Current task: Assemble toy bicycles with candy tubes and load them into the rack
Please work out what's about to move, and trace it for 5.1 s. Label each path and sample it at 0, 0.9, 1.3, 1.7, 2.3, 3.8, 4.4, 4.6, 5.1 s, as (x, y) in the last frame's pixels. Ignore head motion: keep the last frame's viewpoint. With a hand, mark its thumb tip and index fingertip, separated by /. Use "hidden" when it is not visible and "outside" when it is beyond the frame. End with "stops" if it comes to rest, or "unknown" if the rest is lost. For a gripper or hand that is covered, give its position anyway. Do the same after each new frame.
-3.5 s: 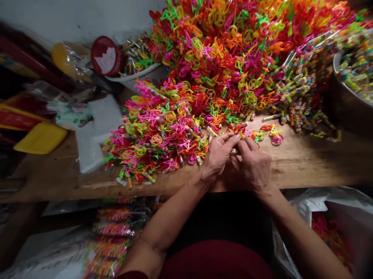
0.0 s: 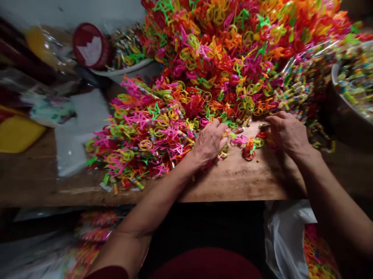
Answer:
yellow toy bicycle with red and lime wheels: (221, 151) (236, 162) (241, 166) (243, 174) (245, 170) (248, 176) hidden hidden hidden
striped candy tube: (266, 126) (241, 159) (246, 163) (247, 167) (249, 166) (250, 172) hidden hidden hidden
pink toy bicycle: (239, 140) (239, 140) (239, 140) (239, 140) (239, 140) (239, 140) (239, 140) (237, 139) (234, 134)
left hand: (224, 137)/(224, 133) (240, 155)/(241, 156) (242, 159)/(244, 161) (245, 165)/(246, 169) (247, 160)/(245, 165) (262, 170)/(251, 172) (227, 139)/(227, 139) (239, 144)/(241, 140) (235, 137)/(236, 133)
right hand: (267, 125)/(263, 123) (251, 161)/(245, 155) (250, 166)/(248, 159) (251, 171)/(250, 164) (254, 169)/(254, 162) (259, 178)/(249, 176) (276, 161)/(272, 157) (293, 146)/(292, 143) (272, 125)/(276, 128)

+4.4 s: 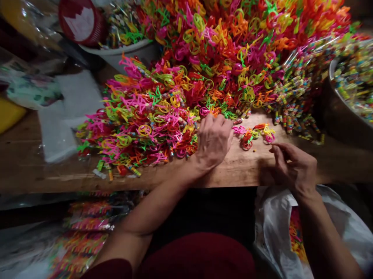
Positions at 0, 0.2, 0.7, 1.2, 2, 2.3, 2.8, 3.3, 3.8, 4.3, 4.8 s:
pink toy bicycle: (238, 130) (237, 128) (235, 124) (234, 144) (256, 149) (247, 149) (245, 152) (248, 157) (250, 163) (190, 126) (201, 120)
striped candy tube: hidden hidden hidden (262, 139) (271, 152) (267, 153) (253, 156) (259, 159) (260, 166) (204, 132) (206, 129)
left hand: (229, 127)/(228, 128) (239, 134)/(241, 131) (236, 127)/(236, 123) (241, 136)/(242, 141) (259, 149)/(254, 151) (253, 150)/(246, 150) (250, 153)/(247, 157) (253, 159)/(248, 161) (259, 164)/(253, 166) (199, 130)/(192, 137) (212, 115)/(217, 105)
right hand: (274, 150)/(270, 146) (290, 138)/(288, 135) (271, 119)/(274, 122) (261, 135)/(262, 135) (266, 149)/(260, 149) (261, 150)/(259, 149) (254, 155)/(252, 152) (256, 160)/(253, 157) (261, 168)/(257, 164) (248, 136)/(249, 126) (247, 128)/(253, 129)

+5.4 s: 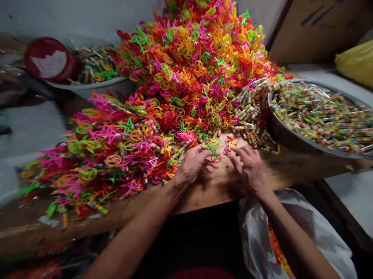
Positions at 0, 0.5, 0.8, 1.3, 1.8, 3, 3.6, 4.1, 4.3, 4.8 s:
green toy bicycle with red and lime wheels: (213, 150) (218, 148) (215, 148) (218, 156) (219, 158) (223, 161) (224, 163) (225, 164) (225, 165) (225, 170)
striped candy tube: hidden hidden (252, 136) (226, 153) (226, 156) (231, 161) (232, 161) (231, 163) (230, 163) (230, 170)
left hand: (213, 152)/(213, 149) (220, 151)/(215, 150) (215, 149)/(213, 149) (218, 154)/(218, 157) (218, 155)/(220, 160) (223, 159)/(223, 164) (225, 160)/(224, 165) (225, 161)/(225, 166) (225, 162)/(225, 167) (228, 164)/(225, 171)
right hand: (229, 153)/(229, 149) (245, 134)/(247, 136) (248, 137)/(251, 138) (228, 157)/(226, 153) (230, 161)/(224, 156) (231, 166)/(229, 159) (235, 163)/(232, 158) (234, 165)/(230, 160) (233, 166)/(229, 161) (234, 173)/(228, 166)

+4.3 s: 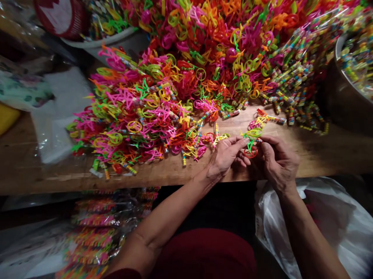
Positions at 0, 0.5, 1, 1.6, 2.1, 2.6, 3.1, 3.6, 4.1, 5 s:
green toy bicycle with red and lime wheels: (252, 142) (252, 147) (251, 150) (250, 149) (244, 148) hidden hidden hidden hidden hidden
striped candy tube: (259, 140) (257, 148) (256, 151) (255, 149) (249, 149) hidden hidden hidden hidden hidden
green toy bicycle piece: hidden hidden hidden hidden hidden (226, 106) (226, 106) (226, 106) (231, 102) (312, 218)
striped candy tube: hidden hidden hidden hidden hidden hidden (247, 118) (247, 116) (252, 130) (263, 162)
left hand: (253, 138)/(251, 144) (256, 141)/(251, 149) (259, 140)/(251, 153) (259, 142)/(251, 149) (248, 134)/(243, 143) (146, 59)/(138, 69) (225, 105)/(225, 110) (219, 112)/(222, 112) (222, 101)/(220, 101) (274, 146)/(271, 149)
right hand: (263, 144)/(258, 138) (262, 152)/(256, 144) (260, 157)/(254, 150) (259, 155)/(253, 149) (250, 152)/(247, 143) (239, 115)/(236, 115) (250, 121)/(248, 120) (248, 111)/(243, 115) (237, 113)/(236, 116) (310, 214)/(313, 206)

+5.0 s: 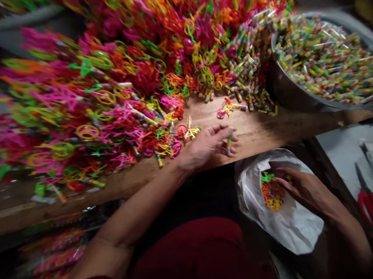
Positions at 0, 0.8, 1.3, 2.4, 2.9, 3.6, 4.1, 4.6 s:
yellow toy bicycle with orange handlebars: (226, 109) (226, 109) (226, 109) (225, 104) (214, 125) (222, 134) (223, 136) (224, 139)
striped candy tube: (229, 144) (241, 120) (243, 133) (242, 114) (219, 126) (225, 131) (227, 134) (227, 137)
striped candy tube: hidden (247, 125) (245, 138) (247, 123) (232, 131) (237, 137) (240, 142) (240, 146)
left hand: (235, 129)/(233, 132) (220, 109)/(226, 104) unknown
right hand: (270, 177)/(271, 171) (239, 122)/(238, 125) (233, 134)/(231, 132) (237, 118)/(235, 112) (219, 127)/(217, 125) (227, 133)/(225, 128) (228, 137)/(225, 132) (229, 141)/(224, 136)

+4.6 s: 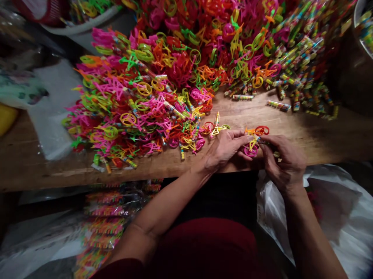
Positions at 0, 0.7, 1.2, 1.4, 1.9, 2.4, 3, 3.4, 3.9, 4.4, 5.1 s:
yellow toy bicycle with orange handlebars: (255, 142) (230, 111) hidden hidden hidden hidden hidden hidden hidden hidden hidden
striped candy tube: (261, 141) (245, 119) hidden hidden hidden hidden hidden hidden hidden hidden hidden
striped candy tube: (277, 155) (273, 121) (272, 104) (295, 94) (268, 128) (281, 114) (279, 117) (259, 130) (257, 134) (259, 136) (255, 146)
orange toy bicycle with red and lime wheels: hidden hidden hidden hidden (181, 37) (181, 16) (255, 116) (249, 131) (251, 138) (253, 140) (252, 148)
left hand: (262, 135)/(256, 142) (234, 105)/(231, 114) (138, 28)/(126, 3) (193, 50)/(195, 49) (186, 46)/(186, 21) (183, 18)/(187, 1) (257, 118)/(260, 115) (254, 130)/(242, 131) (263, 136)/(251, 137) (265, 135)/(254, 139) (253, 147)/(253, 148)
right hand: (262, 145)/(257, 139) (265, 133)/(266, 120) (274, 103)/(278, 105) (284, 105)/(290, 100) (274, 128)/(275, 128) (274, 119)/(273, 119) (265, 119)/(260, 127) (263, 136)/(255, 130) (263, 139)/(255, 133) (264, 141)/(257, 135) (261, 153)/(253, 147)

